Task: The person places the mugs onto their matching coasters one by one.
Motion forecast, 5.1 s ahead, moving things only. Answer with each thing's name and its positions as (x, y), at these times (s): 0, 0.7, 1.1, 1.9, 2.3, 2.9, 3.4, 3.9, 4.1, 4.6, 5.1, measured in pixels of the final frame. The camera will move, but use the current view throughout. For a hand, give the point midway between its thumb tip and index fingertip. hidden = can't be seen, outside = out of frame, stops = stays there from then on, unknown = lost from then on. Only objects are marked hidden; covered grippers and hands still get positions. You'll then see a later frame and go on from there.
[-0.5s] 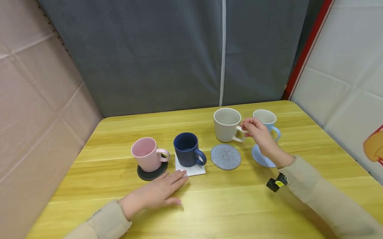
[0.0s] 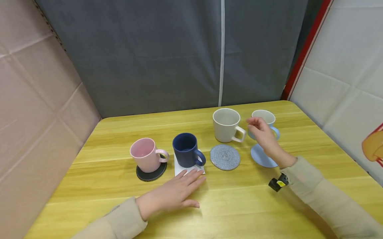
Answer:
left hand: (202, 193) (222, 189) (230, 185) unknown
right hand: (249, 123) (244, 127) (242, 128) (240, 133) (240, 133) (241, 133) (242, 132) (244, 133) (244, 133) (246, 136) (247, 137)

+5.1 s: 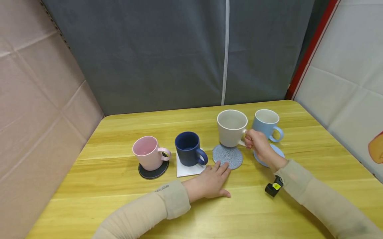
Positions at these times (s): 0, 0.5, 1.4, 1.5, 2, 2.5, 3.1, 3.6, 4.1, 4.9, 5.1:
large off-white mug: (232, 128) (230, 131) (229, 136) (229, 136) (228, 138) (228, 139) stops
right hand: (250, 137) (249, 140) (250, 144) (250, 145) (250, 147) (249, 149) (249, 151) (247, 153) (246, 154) stops

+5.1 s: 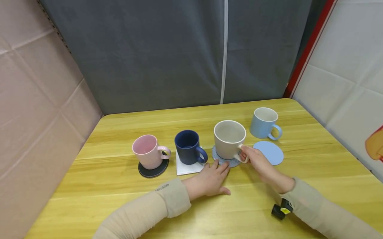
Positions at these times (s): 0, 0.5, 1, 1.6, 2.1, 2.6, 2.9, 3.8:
left hand: (231, 181) (231, 181) (231, 181) (239, 206) (268, 224) (292, 192) (291, 182) (281, 175)
right hand: (243, 152) (244, 152) (251, 142) (284, 126) (293, 120) (290, 120) (287, 121) (280, 127)

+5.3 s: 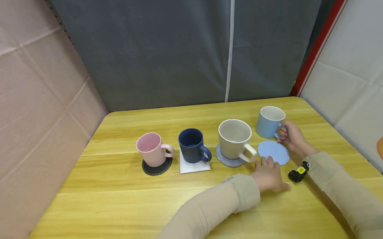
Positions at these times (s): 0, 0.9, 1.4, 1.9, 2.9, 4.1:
light blue mug: (271, 122) (273, 121) (276, 124) (277, 128) (278, 137) (279, 142)
right hand: (286, 129) (293, 128) (297, 132) (299, 136) (302, 144) (303, 150)

